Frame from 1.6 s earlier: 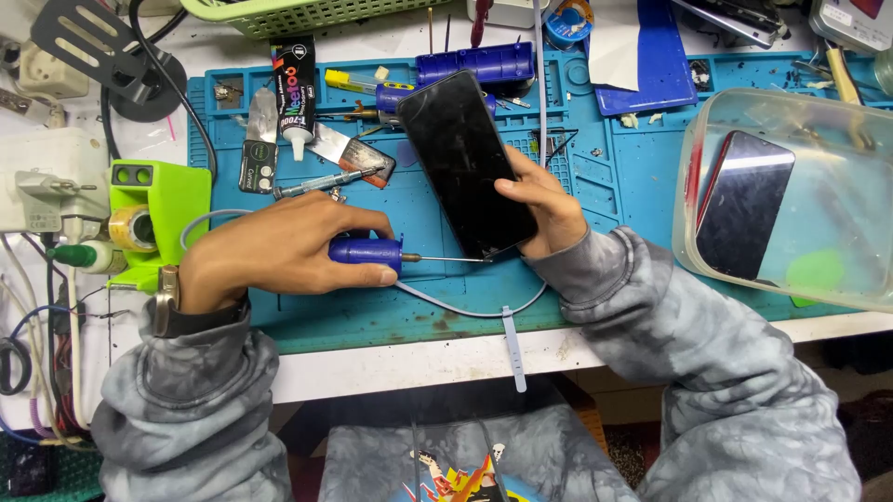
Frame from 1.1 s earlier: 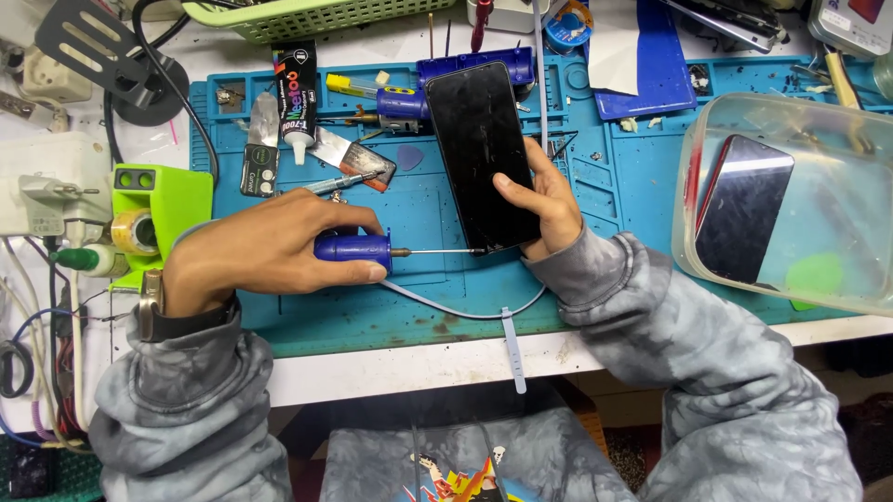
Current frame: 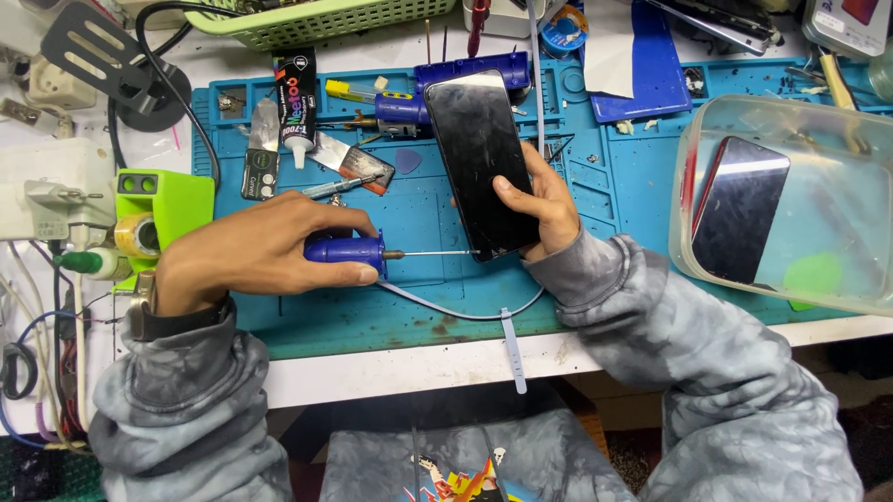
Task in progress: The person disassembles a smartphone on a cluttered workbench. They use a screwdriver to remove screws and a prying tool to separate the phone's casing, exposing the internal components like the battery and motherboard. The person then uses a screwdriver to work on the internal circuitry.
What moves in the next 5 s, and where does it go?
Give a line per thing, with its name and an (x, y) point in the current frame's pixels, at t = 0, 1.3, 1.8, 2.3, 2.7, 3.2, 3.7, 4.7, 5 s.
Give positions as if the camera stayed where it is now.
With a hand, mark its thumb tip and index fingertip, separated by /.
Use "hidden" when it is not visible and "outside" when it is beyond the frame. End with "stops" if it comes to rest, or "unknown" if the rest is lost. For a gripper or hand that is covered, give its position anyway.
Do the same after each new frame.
black smartphone: (483, 165) (467, 187) (469, 195) (468, 196) (468, 197) (472, 184) (528, 184) (454, 179) (445, 199)
blue corded rotary tool: (332, 251) (313, 221) (298, 205) (287, 193) (284, 188) (261, 148) (275, 145) (359, 206) (356, 212)
left hand: (369, 279)/(387, 247) (357, 240)/(362, 204) (344, 222)/(338, 197) (332, 208)/(326, 187) (329, 202)/(324, 179) (303, 148)/(277, 124) (314, 151)/(279, 126) (398, 218)/(372, 182) (426, 223)/(394, 215)
right hand: (486, 179)/(483, 144) (482, 203)/(468, 167) (481, 207)/(468, 173) (482, 208)/(469, 179) (482, 208)/(468, 179) (486, 209)/(471, 159) (542, 162)/(507, 217) (455, 230)/(463, 143) (454, 221)/(453, 158)

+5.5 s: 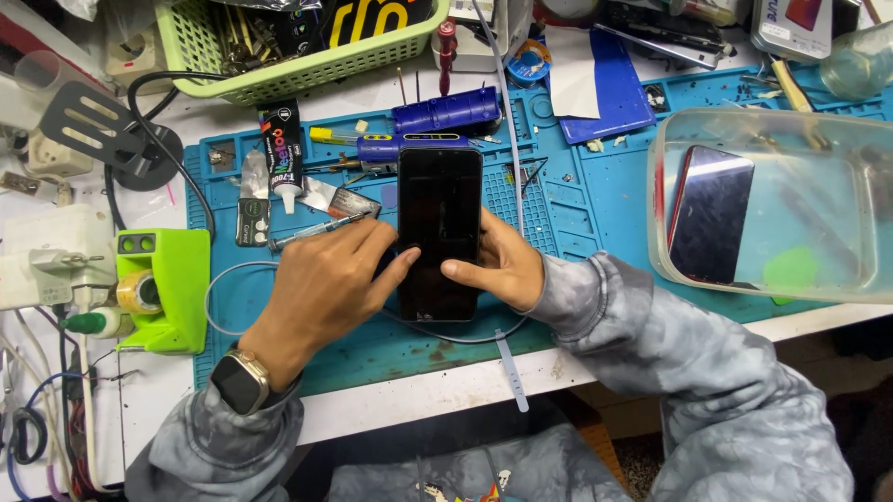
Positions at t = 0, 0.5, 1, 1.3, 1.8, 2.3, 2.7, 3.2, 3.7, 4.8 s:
black smartphone: (440, 234) (567, 258) (817, 207) (785, 221) (763, 219) (801, 221) (797, 221) stops
opened phone with exposed battery: hidden hidden (725, 23) (725, 23) (725, 23) (725, 23) (733, 20) (725, 26) (780, 23) (465, 221)
silver phone back cover: hidden hidden (711, 51) (711, 51) (711, 51) (711, 51) hidden hidden hidden (404, 232)
left hand: (413, 250)/(387, 245) (541, 289)/(540, 257) (676, 259)/(683, 220) (705, 246)/(719, 209) (704, 94)/(689, 74) (682, 31)/(658, 39) (677, 11)/(661, 51) (688, 8)/(670, 41) outside/(682, 31) (420, 216)/(421, 149)
right hand: (440, 264)/(431, 210) (597, 277)/(580, 236) (867, 214)/(869, 184) (837, 222)/(847, 197) (806, 228)/(841, 218) (826, 245)/(854, 212) (825, 254)/(854, 219) (808, 261)/(829, 229) (808, 258)/(828, 227) (480, 220)/(473, 186)

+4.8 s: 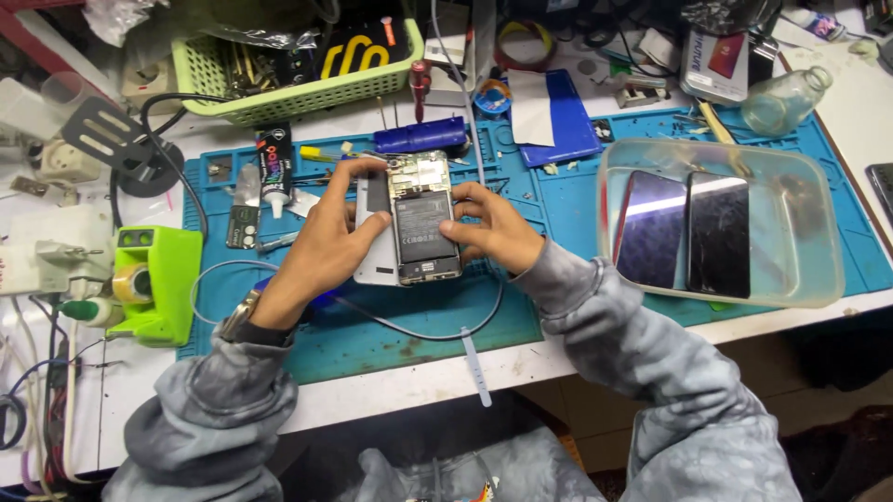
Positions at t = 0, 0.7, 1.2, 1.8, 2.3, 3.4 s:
blue corded rotary tool: (318, 297) (318, 297) (318, 297) (318, 297) (318, 297) (264, 238)
opened phone with exposed battery: (424, 218) (451, 207) (484, 188) (473, 196) (461, 220) (453, 231)
silver phone back cover: (374, 230) (369, 215) (425, 266) (395, 236) (401, 252) (396, 254)
left hand: (386, 214)/(389, 159) (357, 216)/(366, 168) (411, 264)/(425, 213) (384, 229)/(392, 194) (388, 242)/(399, 228) (289, 242)/(269, 211)
right hand: (442, 224)/(438, 198) (472, 203)/(460, 193) (505, 173)/(495, 175) (493, 198)/(493, 180) (475, 225)/(459, 188) (466, 233)/(472, 210)

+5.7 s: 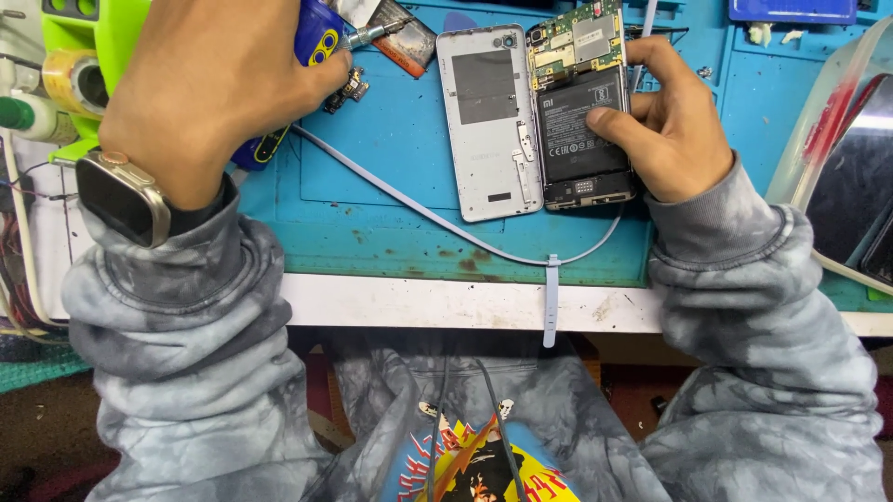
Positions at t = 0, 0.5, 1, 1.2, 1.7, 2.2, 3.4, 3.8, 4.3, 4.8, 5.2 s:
blue corded rotary tool: hidden hidden (311, 69) (313, 79) (282, 104) (282, 104) (282, 104) (282, 104) (261, 110) (236, 117) (232, 102)
opened phone with exposed battery: (580, 109) (579, 116) (579, 108) (576, 108) (562, 134) (555, 150) (558, 108) (552, 125) (550, 159) (554, 169) (550, 168)
silver phone back cover: (490, 124) (490, 124) (490, 124) (490, 124) (480, 146) (485, 137) (463, 117) (461, 140) (465, 157) stops
right hand: (595, 113)/(608, 67) (593, 110)/(607, 70) (591, 109)/(605, 65) (588, 114)/(603, 72) (566, 148)/(585, 102) (583, 128)/(607, 170) (545, 132)/(555, 75) (536, 143)/(546, 74) (533, 167)/(543, 88) (516, 171)/(529, 64) (497, 150)/(498, 65)

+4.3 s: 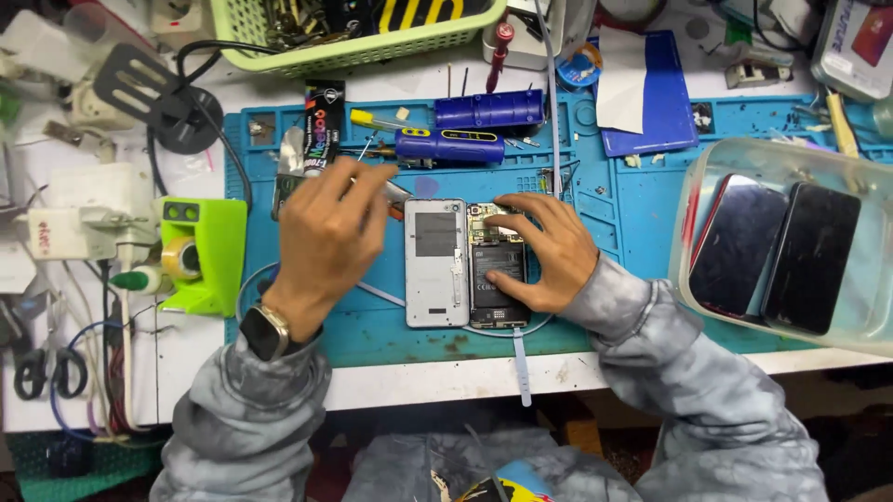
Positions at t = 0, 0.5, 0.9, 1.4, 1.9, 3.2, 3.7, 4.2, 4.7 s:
blue corded rotary tool: (298, 256) (284, 264) (283, 258) (282, 248) (281, 237) stops
slim silver screwdriver: (369, 202) (369, 202) (369, 202) hidden hidden (442, 242) (446, 239) (425, 230) (433, 234)
black glue tube: (324, 123) (328, 132) (330, 141) stops
left hand: (372, 180)/(395, 172) (321, 227)/(305, 195) (349, 233)/(353, 210) (339, 222)/(362, 201) (428, 228)/(419, 231) (408, 240)/(435, 224) (431, 230)/(446, 231) (399, 217)/(412, 219) (403, 256)/(422, 253)
right hand: (488, 273)/(485, 222) (475, 277)/(473, 210) (461, 262)/(454, 209) (469, 286)/(454, 224) (469, 284)/(459, 213) (464, 294)/(451, 237) (468, 269)/(469, 266) (471, 259)/(466, 255) (471, 258)/(462, 255)

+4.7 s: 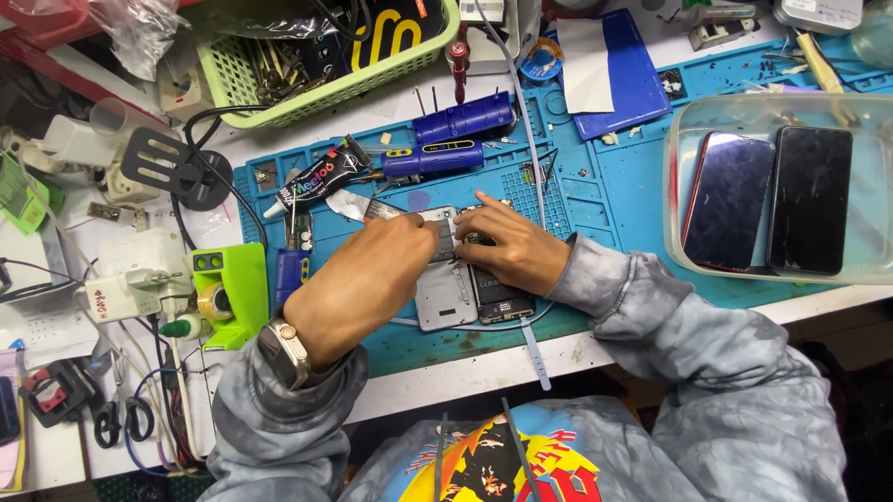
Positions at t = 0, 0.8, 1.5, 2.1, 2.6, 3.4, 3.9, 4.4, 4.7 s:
slim silver screwdriver: (425, 241) (438, 243) (451, 290) (430, 247) (427, 243) (439, 222) stops
left hand: (398, 266)/(415, 260) (392, 246)/(418, 222) (417, 269)/(439, 271) (383, 242)/(413, 224) (386, 247)/(413, 221) (391, 226)/(418, 210) (388, 224)/(415, 209) (395, 224)/(418, 212) (401, 220)/(426, 203)
right hand: (466, 256)/(457, 255) (472, 223)/(472, 220) (469, 271)/(462, 268) (466, 256)/(457, 242) (469, 252)/(463, 242) (469, 230)/(468, 224) (472, 221)/(467, 215) stops

